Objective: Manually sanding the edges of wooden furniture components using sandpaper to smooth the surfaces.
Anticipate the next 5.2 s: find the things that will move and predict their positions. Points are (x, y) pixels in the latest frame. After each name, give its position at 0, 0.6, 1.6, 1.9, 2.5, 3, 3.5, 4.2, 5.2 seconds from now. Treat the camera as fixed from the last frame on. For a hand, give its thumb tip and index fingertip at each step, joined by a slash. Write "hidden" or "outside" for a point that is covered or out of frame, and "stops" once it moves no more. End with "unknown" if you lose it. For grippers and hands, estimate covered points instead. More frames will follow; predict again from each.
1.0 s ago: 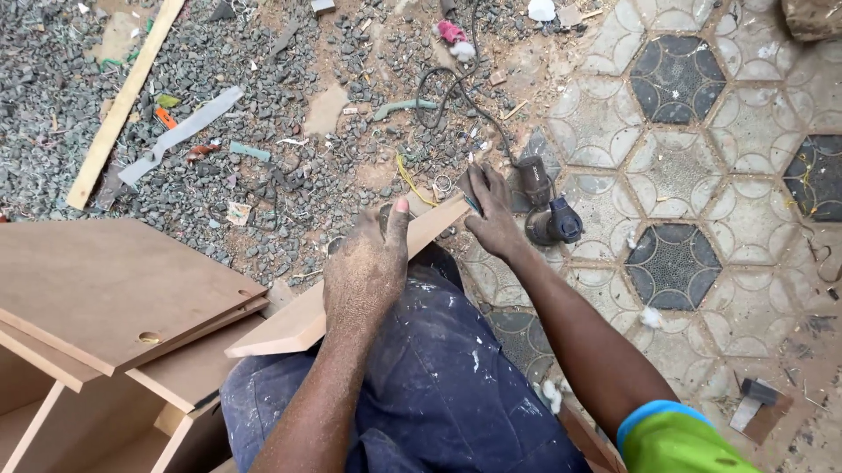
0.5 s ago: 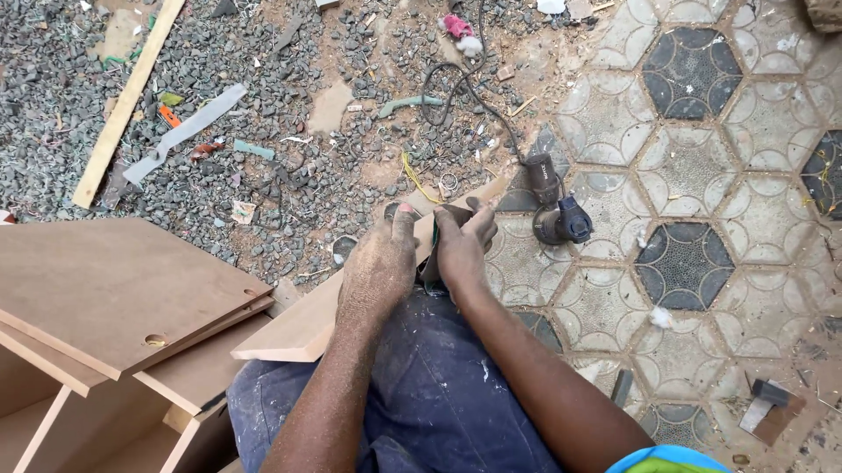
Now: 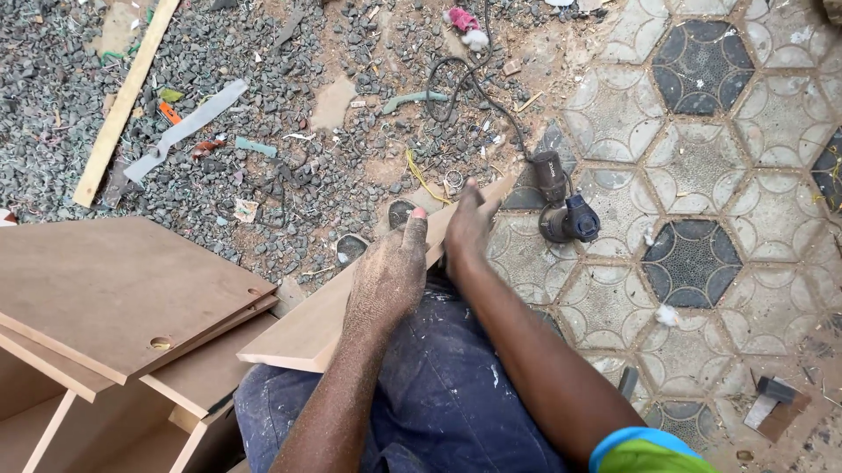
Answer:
light brown MDF board: (366, 282) (362, 295) (377, 292) (368, 299) (363, 286) (359, 296) (362, 293) (359, 299) (350, 292)
dark folded sandpaper: (453, 230) (513, 212) (500, 192) (488, 218) (495, 194) (453, 212) (477, 178) (460, 220) (517, 179)
left hand: (422, 240)/(416, 229) (414, 210)/(421, 245) (416, 228)/(396, 226) (411, 222)/(380, 227) (432, 273)/(409, 266) (415, 281)/(407, 288) (414, 291)/(408, 294) (416, 284)/(410, 297) (412, 275)/(422, 285)
right hand: (472, 181)/(494, 198) (492, 230)/(498, 216) (516, 207)/(489, 186) (496, 221)/(459, 209) (482, 224)/(482, 169) (433, 202)/(451, 195) (454, 172)/(470, 160) (444, 209)/(461, 190) (450, 165)/(470, 161)

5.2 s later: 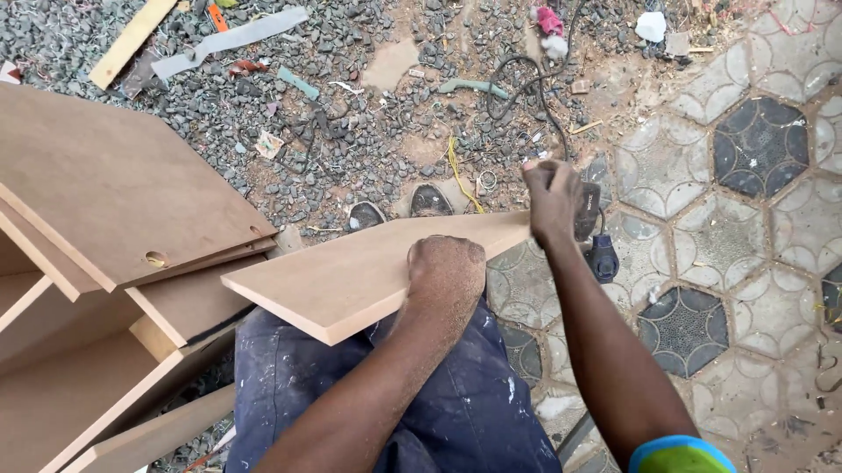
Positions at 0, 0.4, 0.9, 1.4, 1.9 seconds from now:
light brown MDF board: (382, 265) (383, 271) (396, 264) (386, 277) (377, 288)
dark folded sandpaper: (579, 208) (581, 221) (605, 250) (556, 215) (549, 224)
left hand: (449, 270)/(455, 283) (469, 257)/(469, 264) (472, 269)/(465, 256) (475, 284)/(473, 288) (450, 282)/(450, 292)
right hand: (518, 170)/(535, 172) (528, 184)/(565, 174) (622, 231)/(631, 209) (559, 173)/(559, 182) (558, 173)/(557, 174)

